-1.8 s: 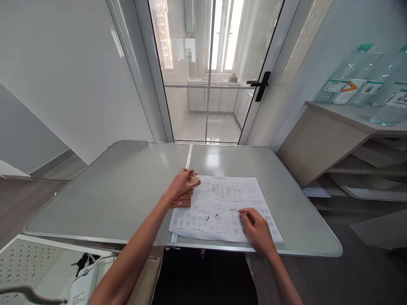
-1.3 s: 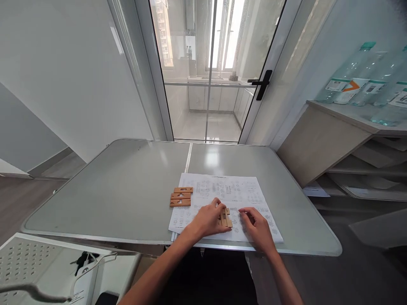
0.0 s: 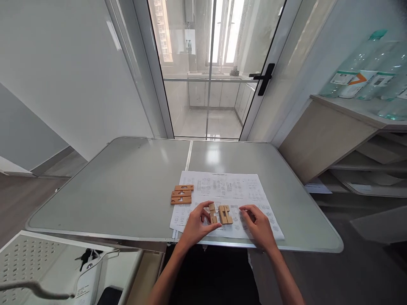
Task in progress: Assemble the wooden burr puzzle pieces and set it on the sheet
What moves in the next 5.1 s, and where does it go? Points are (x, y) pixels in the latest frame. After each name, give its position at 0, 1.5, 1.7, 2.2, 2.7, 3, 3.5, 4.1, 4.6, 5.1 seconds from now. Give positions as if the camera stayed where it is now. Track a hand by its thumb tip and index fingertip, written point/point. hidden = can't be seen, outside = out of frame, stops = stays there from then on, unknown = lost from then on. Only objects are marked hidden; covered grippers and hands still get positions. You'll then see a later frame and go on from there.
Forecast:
light wooden notched puzzle piece: (213, 213) (213, 214) (213, 215) (212, 216) (215, 218) (215, 220) stops
light wooden notched puzzle piece: (228, 214) (231, 210) (227, 210) (220, 212) (217, 218) stops
left hand: (222, 226)/(214, 203) (222, 227)/(214, 205) (223, 227)/(215, 205) (223, 228)/(215, 205) (224, 231)/(218, 207) (224, 234)/(219, 208) (225, 236)/(220, 210) (216, 217)/(219, 208) stops
right hand: (243, 210)/(240, 211) (236, 209)/(233, 208) (235, 208)/(229, 209) (229, 215)/(222, 210) (222, 221)/(220, 215) stops

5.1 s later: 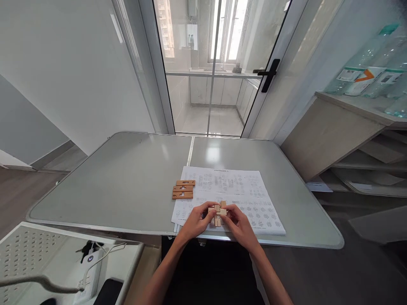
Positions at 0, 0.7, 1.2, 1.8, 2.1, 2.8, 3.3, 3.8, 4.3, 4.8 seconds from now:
light wooden notched puzzle piece: (217, 216) (218, 216) (219, 216) (219, 216) (211, 204) (210, 203) (210, 203) (211, 207) stops
light wooden notched puzzle piece: (218, 211) (218, 211) (219, 210) (219, 210) (210, 200) (209, 199) (209, 199) (209, 202) stops
left hand: (217, 210)/(220, 205) (217, 210)/(221, 205) (224, 223)/(221, 207) (226, 227)/(221, 207) (218, 212)/(212, 195) (217, 211)/(210, 192) (217, 211)/(210, 193) (220, 215)/(214, 199) stops

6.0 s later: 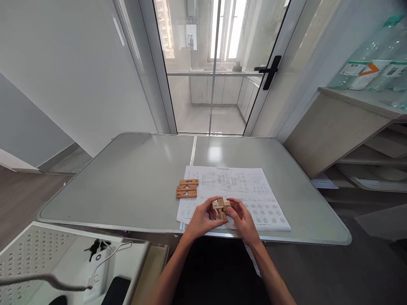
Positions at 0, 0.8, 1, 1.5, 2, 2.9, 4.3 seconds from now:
light wooden notched puzzle piece: (221, 209) (223, 213) (224, 213) (224, 213) (254, 184) (260, 178) (260, 178)
light wooden notched puzzle piece: (226, 206) (224, 210) (224, 211) (225, 211) (255, 183) (261, 178) (261, 178)
light wooden notched puzzle piece: (219, 204) (220, 209) (220, 211) (221, 211) (253, 183) (259, 178) (259, 178)
left hand: (229, 222)/(223, 199) (229, 227)/(225, 202) (229, 227)/(225, 204) (230, 227)/(226, 202) (227, 219)/(223, 199) (226, 215)/(224, 206) (224, 213)/(224, 206)
right hand: (229, 207)/(227, 200) (229, 206)/(226, 207) (229, 207)/(226, 213) (231, 205)/(229, 218) (258, 182)/(252, 187) (242, 195)/(243, 203) (237, 203)/(238, 210)

